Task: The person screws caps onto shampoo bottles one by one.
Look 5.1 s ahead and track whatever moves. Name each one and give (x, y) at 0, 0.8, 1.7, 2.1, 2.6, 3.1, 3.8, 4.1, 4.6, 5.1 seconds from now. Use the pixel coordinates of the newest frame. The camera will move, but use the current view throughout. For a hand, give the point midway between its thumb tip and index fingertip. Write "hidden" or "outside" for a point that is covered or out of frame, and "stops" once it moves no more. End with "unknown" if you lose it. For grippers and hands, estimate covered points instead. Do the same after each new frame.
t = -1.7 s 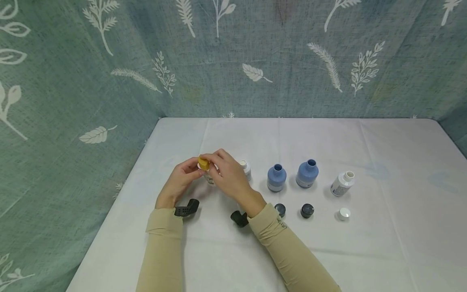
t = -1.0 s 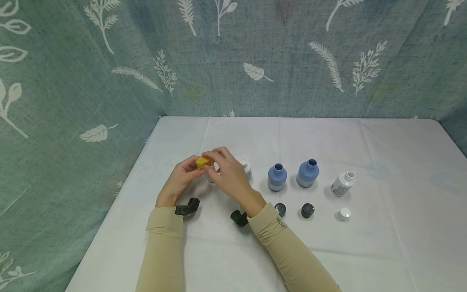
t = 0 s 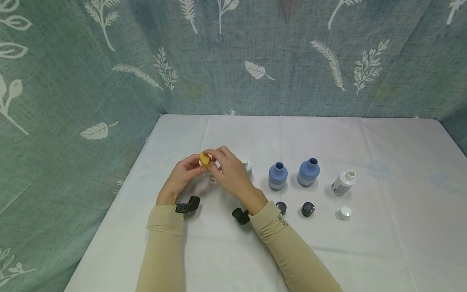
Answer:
small white bottle cap: hidden hidden hidden (243, 204) (243, 204) (243, 204) (243, 204) (243, 204) (241, 200) (245, 174)
left hand: (200, 163) (199, 163) (178, 141) (180, 132) (212, 133) (232, 141) (241, 155) (241, 160) (240, 161) (238, 164)
right hand: (200, 158) (197, 159) (198, 152) (213, 138) (238, 140) (247, 161) (237, 194) (232, 202) (231, 201) (234, 174)

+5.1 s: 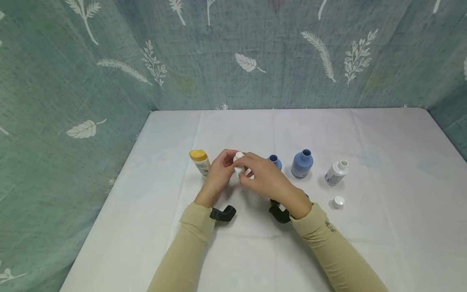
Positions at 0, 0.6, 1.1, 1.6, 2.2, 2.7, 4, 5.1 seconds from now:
small white bottle cap: (239, 169) (235, 156) (236, 158) stops
right hand: (228, 170) (227, 153) (228, 156) (229, 156) (229, 157) (228, 156) (228, 156) (229, 152)

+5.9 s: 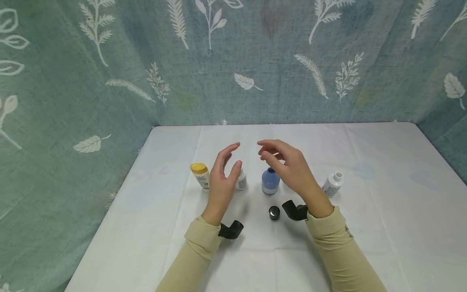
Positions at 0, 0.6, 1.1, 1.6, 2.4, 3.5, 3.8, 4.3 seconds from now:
round black bottle cap: (274, 213) (274, 213) (274, 213) (273, 212) (281, 178) (271, 168) stops
left hand: (230, 154) (247, 161) (260, 172) (264, 173) stops
right hand: (251, 150) (254, 186) (262, 206) (261, 217) (271, 178) (259, 168) stops

